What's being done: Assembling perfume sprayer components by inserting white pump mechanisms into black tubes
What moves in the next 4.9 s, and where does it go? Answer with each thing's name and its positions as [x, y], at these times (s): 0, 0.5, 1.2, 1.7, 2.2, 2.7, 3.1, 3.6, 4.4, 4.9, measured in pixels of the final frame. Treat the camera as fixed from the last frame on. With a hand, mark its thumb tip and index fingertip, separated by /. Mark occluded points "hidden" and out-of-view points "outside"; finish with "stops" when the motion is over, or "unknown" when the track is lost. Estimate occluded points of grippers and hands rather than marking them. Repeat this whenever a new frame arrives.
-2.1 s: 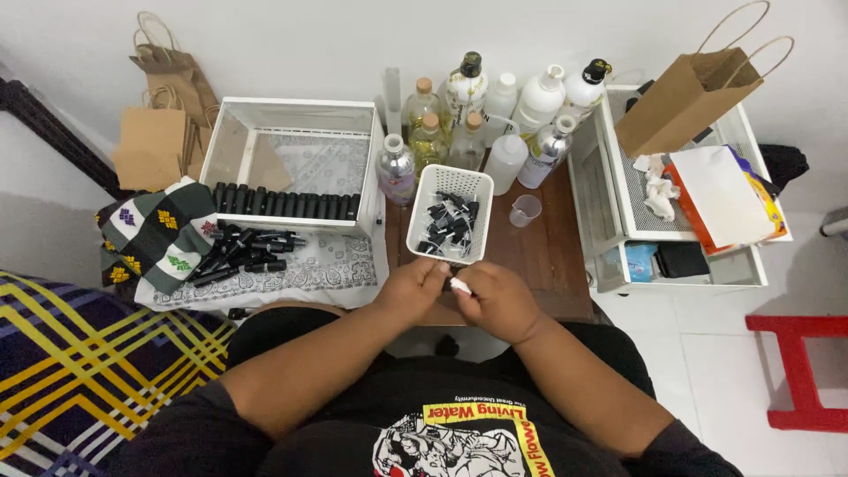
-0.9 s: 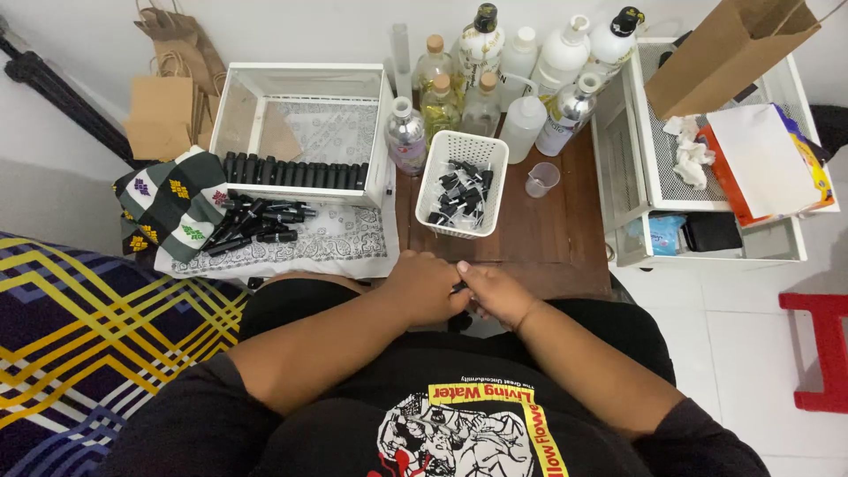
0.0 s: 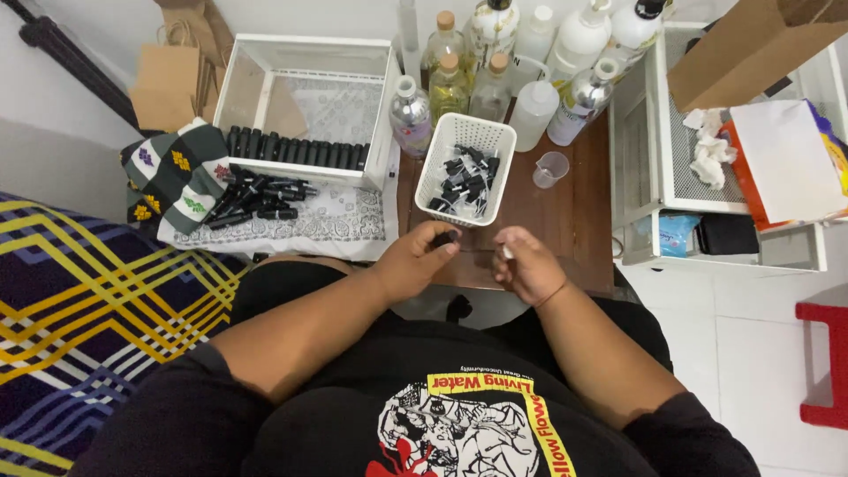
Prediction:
small white tissue wad: [507, 252] [496, 260] [481, 271] [495, 255] [493, 241] [485, 269] [491, 263] stops
black sprayer pump head with white stem: [443, 240] [456, 249] [446, 248] [456, 242] [469, 265] [469, 265] [474, 258] stops
small clear plastic cap: hidden [479, 254] [447, 272] [441, 269] hidden hidden hidden hidden hidden hidden
left hand: [453, 241]/[458, 234] [451, 237]/[469, 238] [442, 239]/[460, 247] [453, 236]/[460, 230] [466, 262]/[475, 251] [466, 257]/[469, 259] [471, 260]/[475, 270] stops
right hand: [506, 234]/[498, 238] [470, 262]/[474, 243] [457, 278]/[461, 247] [493, 251]/[486, 252] [495, 243]/[500, 239] [462, 286]/[463, 251] [479, 259]/[473, 241] [470, 263]/[461, 251] [476, 263]/[471, 246] [470, 262]/[472, 243]

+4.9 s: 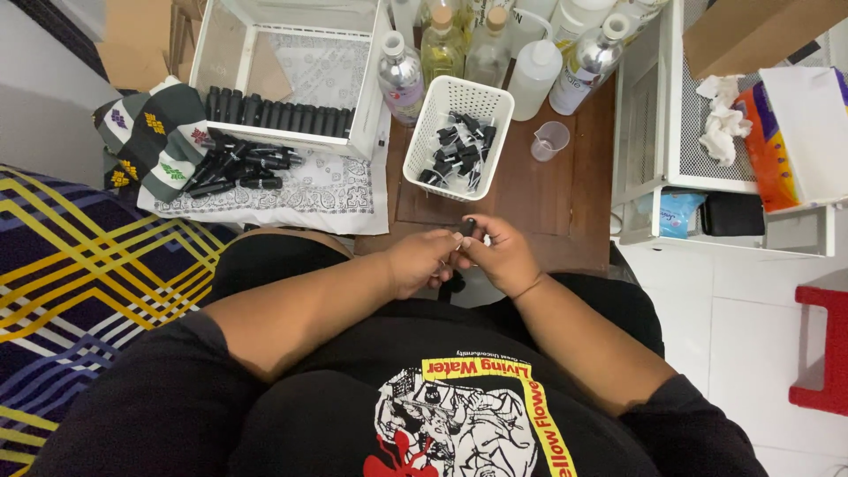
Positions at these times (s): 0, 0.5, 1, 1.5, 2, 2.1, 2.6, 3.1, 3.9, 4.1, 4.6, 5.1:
small white tissue wad: [486, 240] [487, 236] [489, 233] [490, 229] [478, 230] [479, 232] [464, 245] [459, 255] [458, 254] [460, 251] [458, 250] [443, 250]
black sprayer pump head with white stem: [465, 231] [461, 237] [449, 188] hidden hidden hidden hidden hidden hidden hidden hidden hidden
small clear plastic cap: hidden hidden hidden [440, 210] [432, 226] [429, 227] [440, 243] hidden hidden hidden hidden hidden
left hand: [460, 235]/[467, 247] [451, 234]/[454, 243] [437, 203]/[445, 208] [446, 209]/[450, 188] [437, 212]/[447, 214] [428, 203]/[439, 218] [439, 238]/[448, 228] [446, 245]/[430, 238] [442, 240]/[449, 234] [445, 242]/[447, 234] [447, 249]/[451, 234] [444, 243]/[450, 240]
right hand: [464, 237]/[467, 217] [477, 229]/[474, 222] [482, 236]/[478, 215] [489, 216]/[487, 204] [479, 228]/[478, 215] [483, 221]/[479, 218] [452, 253]/[460, 237] [442, 263]/[447, 233] [448, 258]/[447, 245] [450, 256]/[451, 243] [460, 254]/[459, 242] [445, 259]/[443, 248]

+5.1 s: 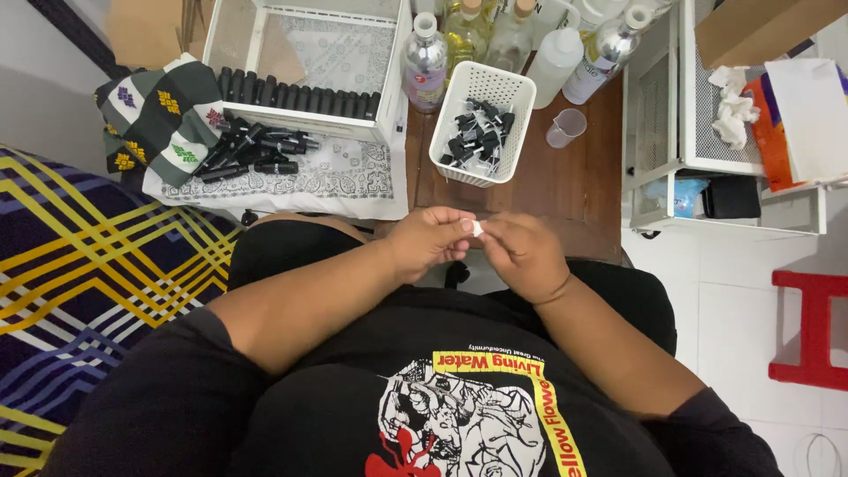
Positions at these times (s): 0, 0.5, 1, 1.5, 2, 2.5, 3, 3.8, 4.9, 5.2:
small white tissue wad: [477, 228] [487, 232] [487, 229] [484, 229] [484, 226] [487, 224] [492, 225] [486, 224] [489, 227] [493, 221]
left hand: [472, 224]/[474, 222] [481, 240]/[483, 222] [474, 222]/[475, 224] [480, 234]/[484, 213] [480, 224]/[489, 210] [474, 217]/[484, 207] [483, 217]/[483, 216] [485, 223]/[487, 214] [487, 210]/[479, 238] [493, 215]/[485, 222]

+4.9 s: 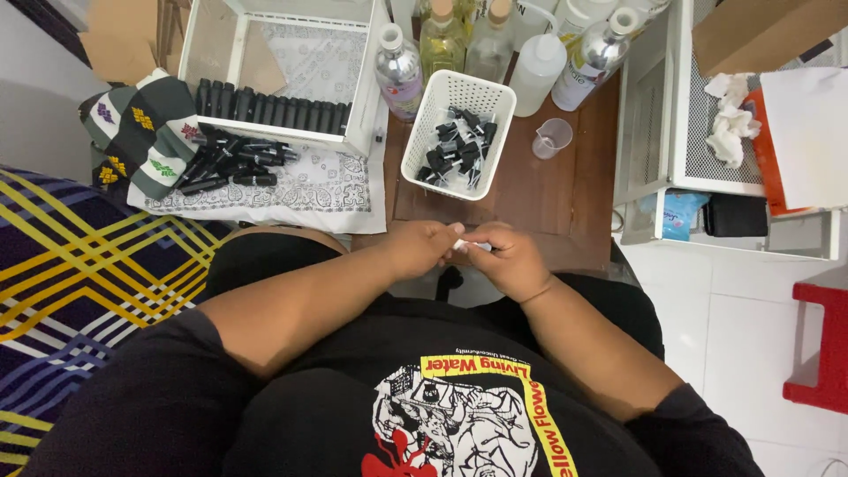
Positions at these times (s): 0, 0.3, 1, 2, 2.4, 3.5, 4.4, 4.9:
left hand: [463, 229]/[457, 256] [467, 235]/[461, 241] [464, 232]/[463, 227] [456, 227]/[457, 234] [468, 244]/[471, 232] [459, 242]/[461, 242] [462, 231]/[461, 219] [463, 232]/[464, 216]
right hand: [462, 248]/[461, 237] [466, 245]/[465, 237] [469, 240]/[470, 231] [469, 240]/[472, 230] [471, 239]/[471, 232] [476, 231]/[469, 240] [471, 237]/[472, 225] [479, 235]/[481, 227]

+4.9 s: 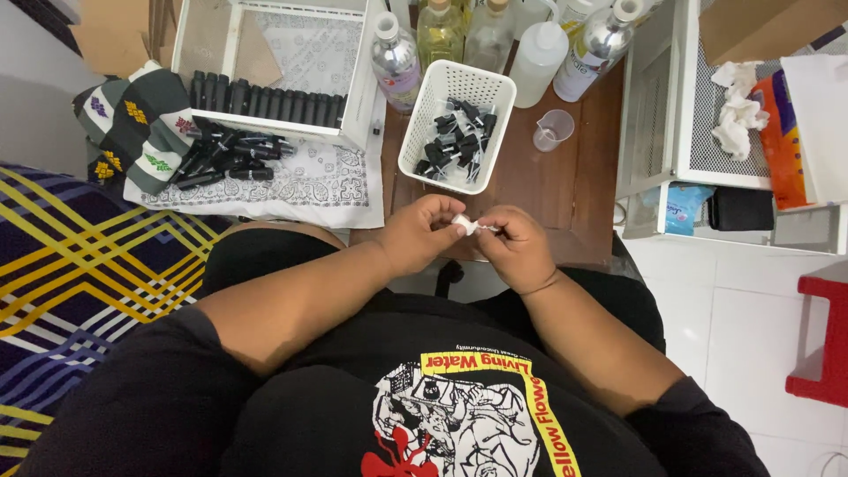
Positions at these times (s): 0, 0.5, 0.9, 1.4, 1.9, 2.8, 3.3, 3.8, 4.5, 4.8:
left hand: [462, 226]/[463, 210] [465, 229]/[468, 221] [462, 235]/[462, 217] [452, 225]/[466, 209] [457, 227]/[473, 212] [465, 230]/[480, 225] [460, 211]/[451, 233] [475, 235]/[465, 229] [472, 201]/[460, 231] [477, 218]/[466, 212]

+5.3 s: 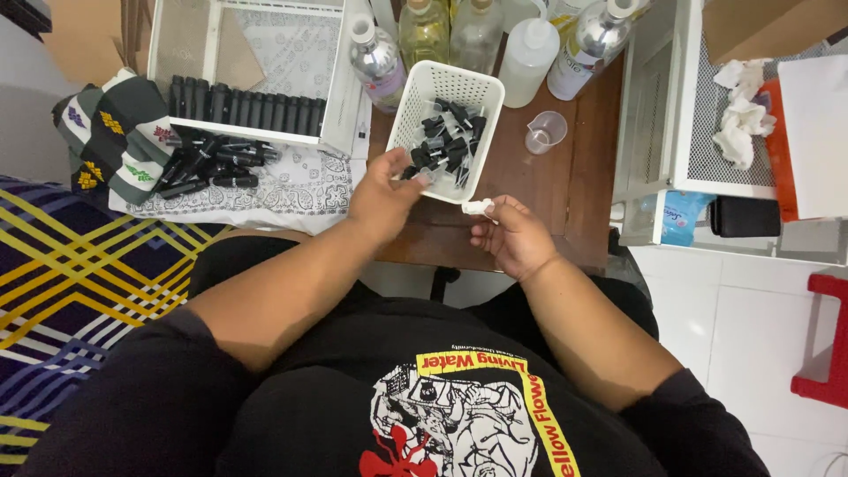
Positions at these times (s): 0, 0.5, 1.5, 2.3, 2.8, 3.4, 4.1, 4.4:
small white tissue wad: [477, 207] [497, 210] [506, 227] [496, 228] [463, 214] [354, 308] [381, 292] [376, 296]
black perfume spray tube: hidden hidden hidden [258, 144] [263, 164] [387, 269] [394, 277] [389, 277]
left hand: [425, 181]/[402, 154] [304, 182]/[310, 188] [249, 170]/[249, 151] [255, 149]/[255, 147] [256, 169]/[274, 149] [375, 255]/[401, 249] [391, 262]/[402, 252] [384, 251]/[396, 257]
right hand: [485, 209]/[488, 209] [500, 212]/[498, 198] [503, 216]/[508, 218] [496, 230]/[495, 221] [462, 223]/[467, 212] [364, 322]/[359, 305] [383, 294]/[384, 286] [374, 304]/[383, 299]

